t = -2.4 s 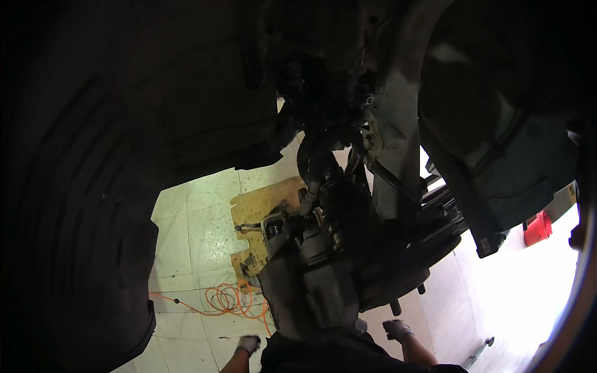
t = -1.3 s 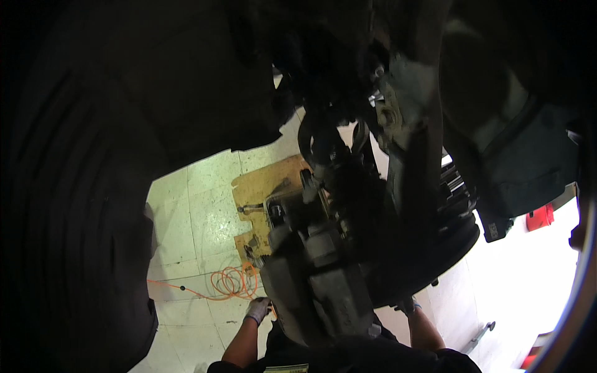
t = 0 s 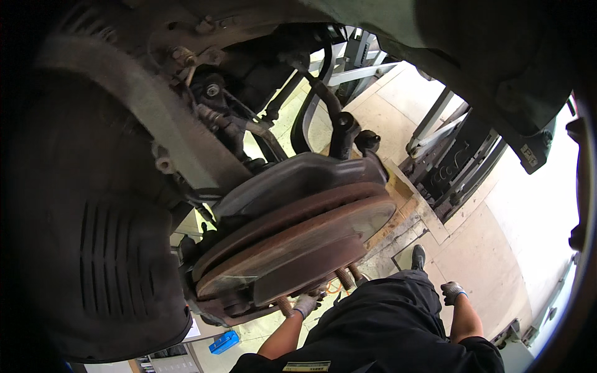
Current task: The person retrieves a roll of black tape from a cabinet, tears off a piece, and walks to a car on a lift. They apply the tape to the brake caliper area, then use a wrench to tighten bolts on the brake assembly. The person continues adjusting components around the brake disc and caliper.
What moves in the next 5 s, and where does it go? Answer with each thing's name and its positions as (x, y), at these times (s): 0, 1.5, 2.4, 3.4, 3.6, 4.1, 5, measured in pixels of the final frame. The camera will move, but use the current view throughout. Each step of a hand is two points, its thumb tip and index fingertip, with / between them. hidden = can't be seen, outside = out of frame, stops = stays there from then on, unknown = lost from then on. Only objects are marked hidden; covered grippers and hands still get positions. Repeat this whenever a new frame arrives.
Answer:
left hand: (321, 294)/(322, 296) (326, 312)/(318, 317) (333, 296)/(329, 304) (334, 303)/(335, 306) (342, 310)/(341, 312) (358, 345)/(359, 344) outside
right hand: (438, 294)/(440, 292) (443, 270)/(443, 272) (445, 258)/(441, 260) (439, 255)/(439, 254) (442, 252)/(444, 248) (422, 262)/(429, 263) (302, 297)/(310, 292)

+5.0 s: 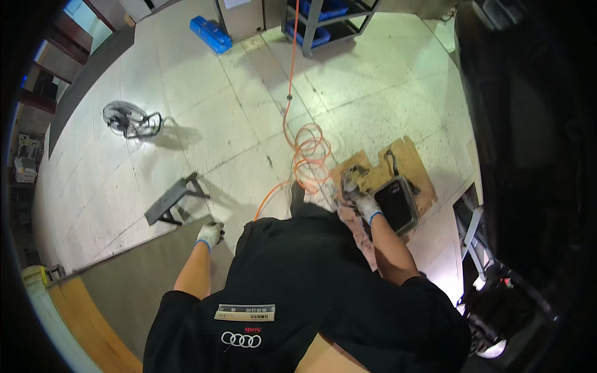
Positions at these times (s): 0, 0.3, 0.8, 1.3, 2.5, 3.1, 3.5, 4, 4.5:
left hand: (221, 224)/(222, 228) (232, 194)/(230, 203) (248, 82)/(248, 87) (225, 84)/(226, 88) outside/(310, 2) outside outside outside outside
right hand: (351, 194)/(351, 198) (353, 147)/(354, 150) (348, 202)/(350, 201) (374, 78)/(370, 84) outside/(380, 3) outside outside outside outside

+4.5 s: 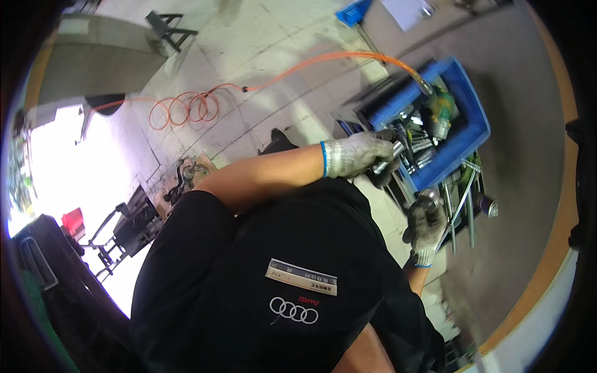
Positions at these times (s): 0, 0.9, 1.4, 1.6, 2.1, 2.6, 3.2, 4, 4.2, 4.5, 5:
ratchet wrench with black grip: (421, 227) (152, 37) (101, 73) (85, 101) (57, 181) (36, 259) (41, 275) (48, 288) (45, 282) (39, 268) (48, 286)
chrome deep socket: (388, 157) (133, 58) (94, 94) (81, 120) (58, 198) (40, 280) (44, 293) stops
left hand: (393, 157)/(401, 161) (137, 51)/(143, 54) (95, 89)/(101, 91) (85, 114)/(87, 118) (64, 191)/(64, 202) (46, 277)/(44, 281) (47, 289)/(51, 294) stops
right hand: (415, 203)/(422, 190) (154, 63)/(163, 53) (106, 92)/(110, 85) (91, 112)/(93, 108) (66, 182)/(67, 184) (47, 269)/(47, 276) (52, 286)/(50, 289) (64, 301)/(62, 308) (76, 314)/(74, 321) (48, 270)/(45, 271) (52, 295)/(55, 300)

